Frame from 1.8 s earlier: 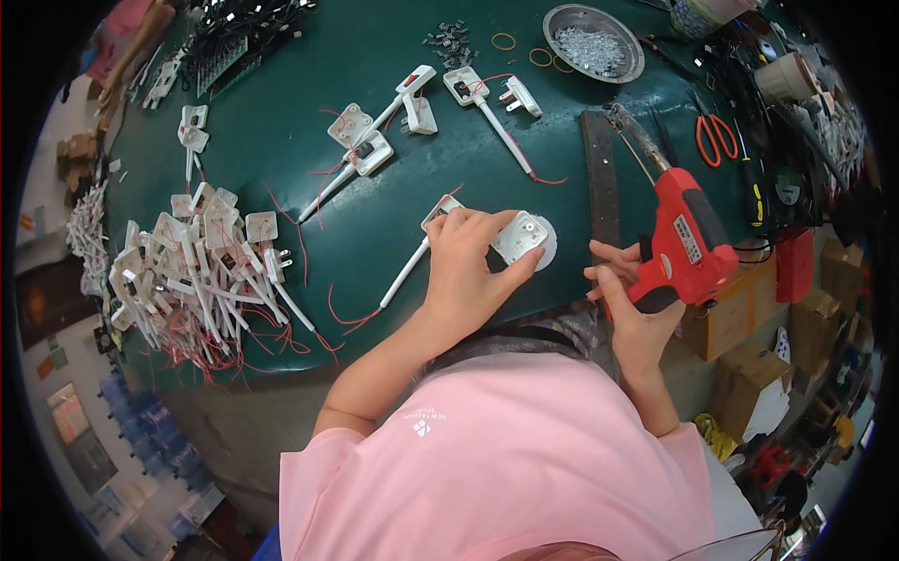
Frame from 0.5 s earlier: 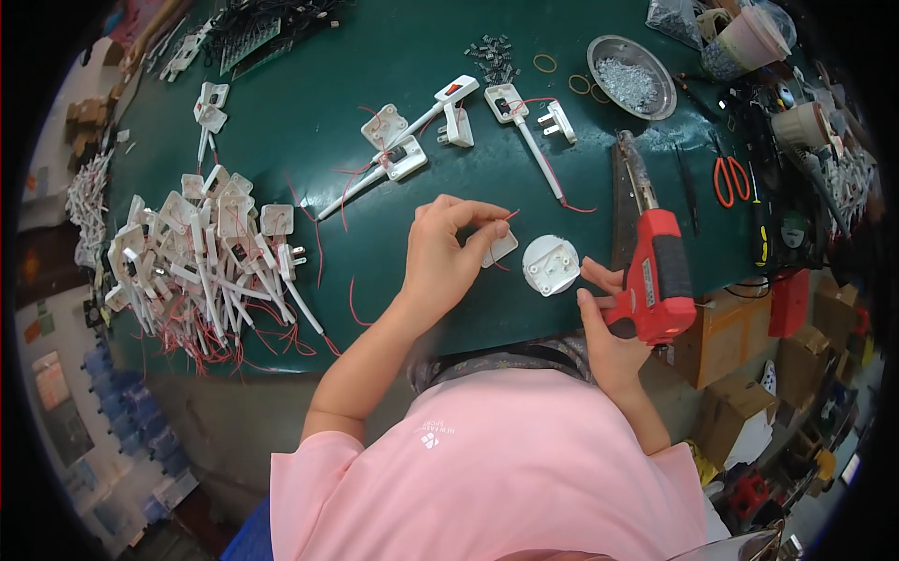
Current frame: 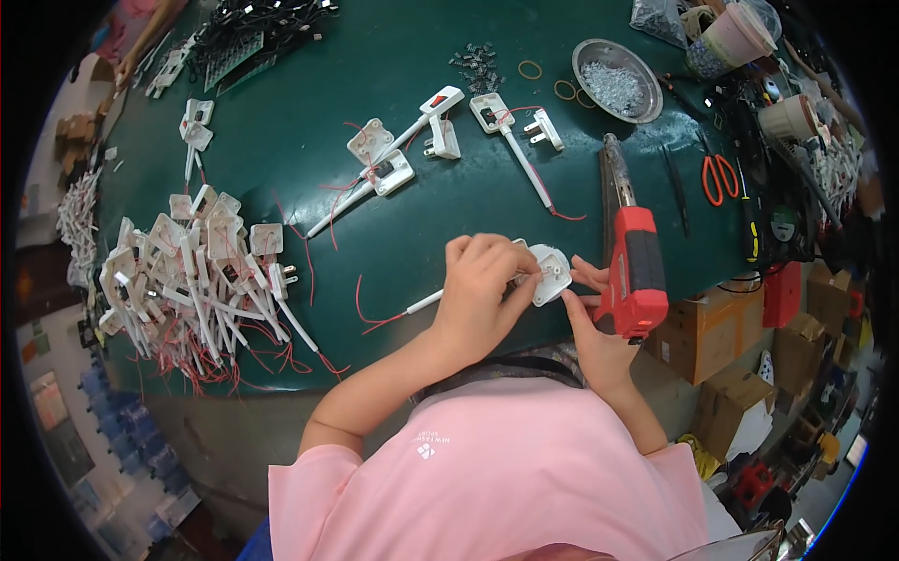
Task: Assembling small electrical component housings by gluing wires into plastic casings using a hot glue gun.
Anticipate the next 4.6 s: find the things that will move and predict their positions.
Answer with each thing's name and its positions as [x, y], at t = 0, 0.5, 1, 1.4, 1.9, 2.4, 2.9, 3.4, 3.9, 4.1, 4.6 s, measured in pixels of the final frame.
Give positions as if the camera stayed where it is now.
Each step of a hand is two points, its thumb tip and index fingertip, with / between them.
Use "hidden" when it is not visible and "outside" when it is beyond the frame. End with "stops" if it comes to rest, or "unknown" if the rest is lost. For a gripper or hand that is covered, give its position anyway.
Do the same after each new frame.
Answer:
red soldering/glue gun: [634, 264] [641, 253] [726, 361] [688, 360] [687, 360] [686, 358] [686, 358] [686, 362] [685, 360] [684, 361] [692, 359]
white plug housing with tube and red wires: [531, 272] [522, 266] [509, 259] stops
left hand: [531, 274]/[530, 270] [537, 286]/[534, 283] [546, 288]/[541, 287] [549, 289]/[544, 287] stops
right hand: [569, 289]/[581, 264] [578, 276]/[590, 253] [706, 430]/[693, 363] [673, 423]/[665, 379] [668, 421]/[657, 389] [667, 421]/[658, 378] [666, 423]/[657, 389] [667, 424]/[662, 381] [666, 421]/[658, 388] [664, 422]/[658, 379] [670, 425]/[664, 375]

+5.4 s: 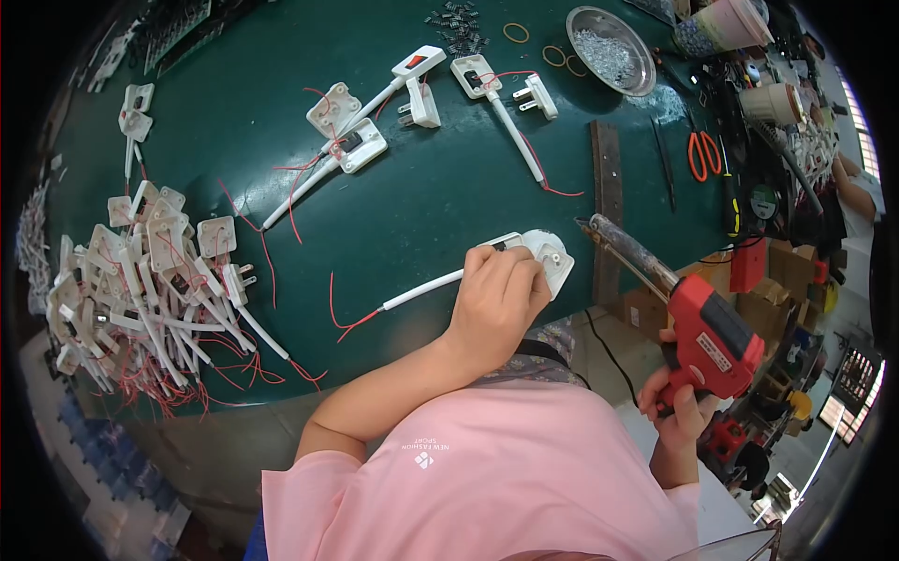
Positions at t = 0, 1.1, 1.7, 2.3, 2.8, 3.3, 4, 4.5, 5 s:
red soldering/glue gun: [708, 330] [705, 323] [711, 323] [699, 249] [730, 286] [728, 286] [730, 283] [707, 278] [691, 263]
white plug housing with tube and red wires: [504, 244] [503, 242] [506, 244] [506, 264] [520, 275] stops
left hand: [536, 274]/[540, 268] [535, 272]/[541, 266] [539, 273]/[542, 270] [510, 269]/[510, 238] unknown
right hand: [686, 390]/[682, 327] [684, 381]/[676, 325] [691, 381]/[678, 327] [678, 293]/[660, 251] [708, 304]/[702, 269] [709, 300]/[704, 268] [709, 299]/[706, 266] [681, 300]/[677, 264] unknown

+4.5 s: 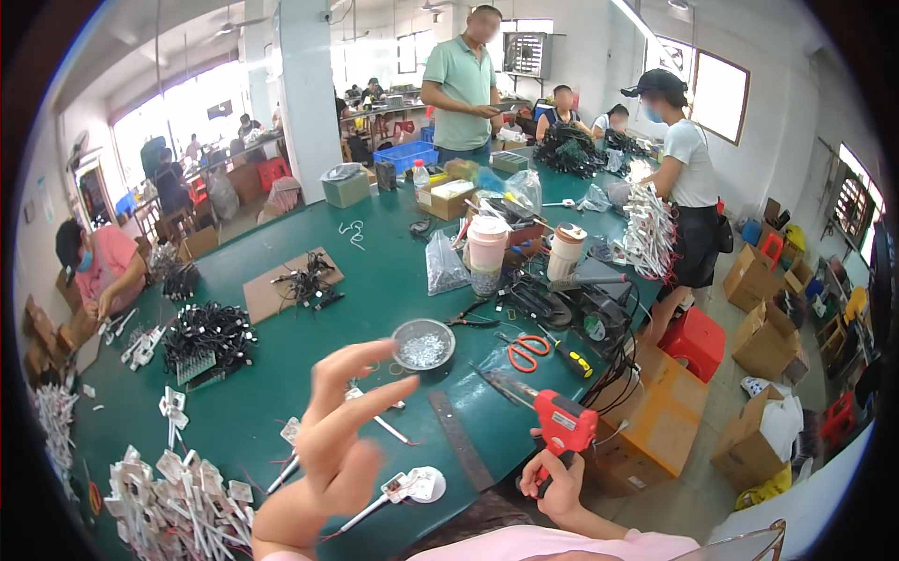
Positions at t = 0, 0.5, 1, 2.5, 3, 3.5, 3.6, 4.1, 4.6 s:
red soldering/glue gun: [562, 419] [534, 423] [505, 426] [438, 458] [428, 452] [405, 457] [406, 458] [410, 473] [411, 470]
left hand: [388, 434]/[400, 376] outside outside/[315, 489] [397, 501]/[396, 492] [405, 492]/[402, 486] [411, 496]/[405, 492] [412, 497]/[406, 492] [410, 496]/[401, 489] [418, 498]/[407, 493]

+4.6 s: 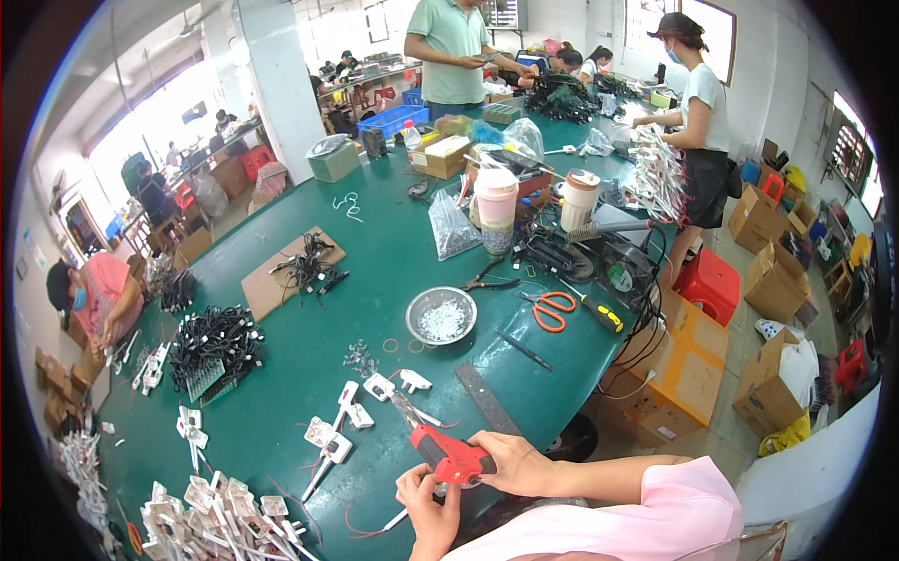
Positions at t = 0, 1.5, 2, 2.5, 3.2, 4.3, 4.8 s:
red soldering/glue gun: [448, 453] [459, 442] [460, 441] [456, 449] [458, 445] [511, 423] [527, 414]
white plug housing with tube and red wires: [437, 491] [456, 475] [456, 472] [454, 482] [451, 478] [443, 466] [431, 472]
left hand: [459, 480]/[447, 477] [457, 480]/[450, 477] [458, 477]/[451, 475] [459, 480]/[454, 475] [462, 479]/[456, 478] [471, 476]/[463, 474] [482, 477]/[473, 475]
right hand: [472, 476]/[471, 444] [474, 477]/[479, 449] [476, 475]/[480, 448] [470, 481]/[474, 455] [474, 478]/[477, 449] [497, 468]/[496, 454] [506, 460]/[504, 440]

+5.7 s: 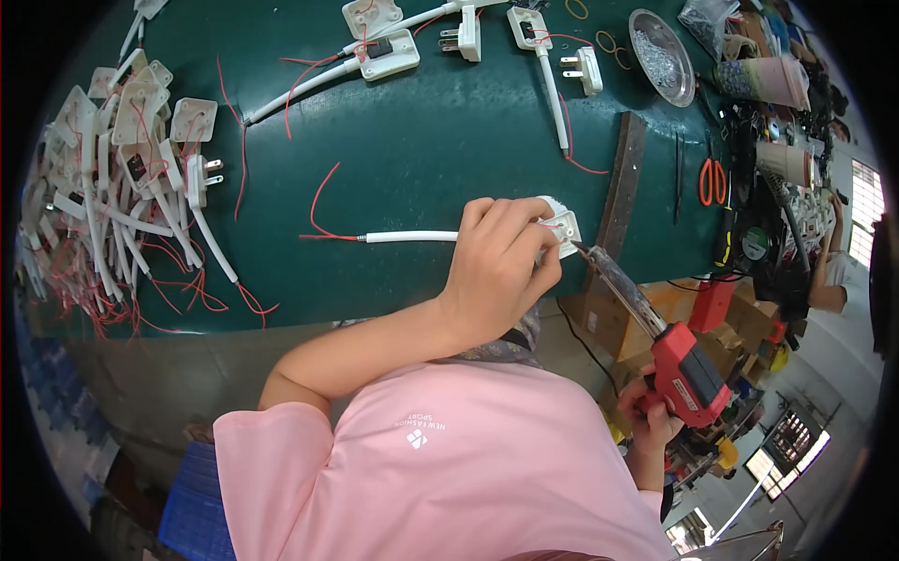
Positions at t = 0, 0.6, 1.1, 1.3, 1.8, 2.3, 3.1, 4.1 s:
red soldering/glue gun: [683, 367] [680, 363] [678, 363] [677, 364] [687, 365] [753, 187] [707, 210] [723, 254]
white plug housing with tube and red wires: [552, 231] [552, 231] [555, 230] [557, 231] [553, 231] [502, 231] [491, 220] [531, 226]
left hand: [550, 251]/[550, 243] [550, 249]/[550, 244] [550, 247]/[550, 242] [549, 248]/[551, 244] [545, 249]/[546, 242] [512, 232]/[512, 227] [500, 229]/[500, 220] [528, 237]/[534, 231]
right hand: [658, 407]/[646, 361] [650, 402]/[642, 359] [648, 399]/[642, 360] [648, 401]/[643, 359] [662, 400]/[657, 348] [728, 201]/[706, 203] [690, 228]/[670, 200] [695, 269]/[676, 236]

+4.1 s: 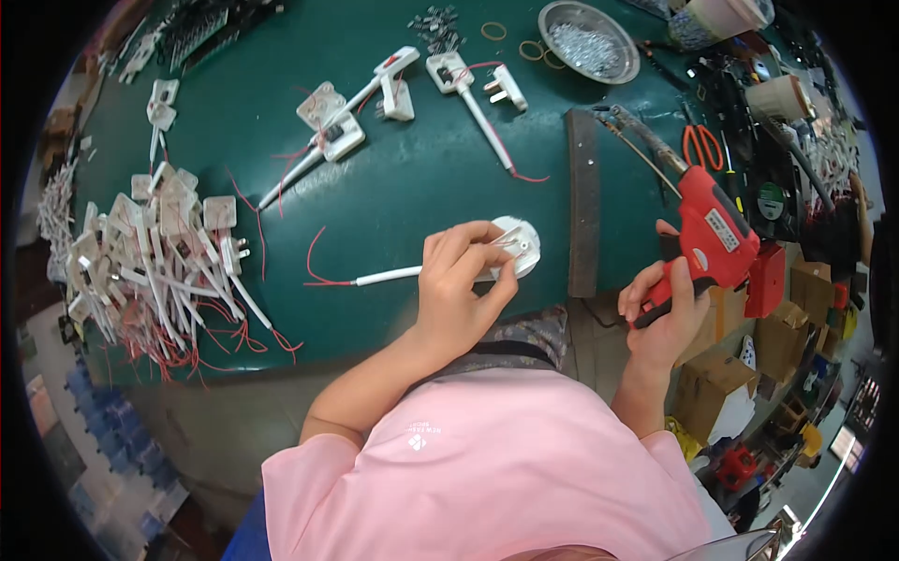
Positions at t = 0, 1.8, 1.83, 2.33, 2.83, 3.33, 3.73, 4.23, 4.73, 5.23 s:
red soldering/glue gun: [711, 227] [716, 237] [714, 236] [719, 236] [719, 238] [685, 204] [600, 171] [612, 141] [509, 76] [479, 76]
white plug housing with tube and red wires: [500, 254] [147, 207] [143, 208] [135, 222] [135, 222] hidden hidden hidden hidden hidden
white plug housing with tube and red wires: [334, 137] [334, 137] [334, 137] [334, 137] [333, 140] [389, 203] [468, 220] [485, 201] [466, 165] [443, 157]
left hand: [503, 265]/[502, 258] [202, 191]/[150, 200] [163, 192]/[120, 208] [312, 124]/[289, 103] [300, 113]/[297, 98] [357, 153]/[356, 127] [428, 192]/[426, 165] [434, 198]/[430, 185] [440, 190]/[440, 185] [414, 192]/[412, 190]
right hand: [680, 254]/[658, 224] [689, 262]/[674, 229] [688, 261]/[673, 228] [689, 260]/[674, 227] [690, 260]/[676, 228] [615, 242]/[631, 199] [505, 224]/[522, 196] [526, 189]/[542, 173] [473, 156]/[510, 91] [451, 157]/[470, 95]

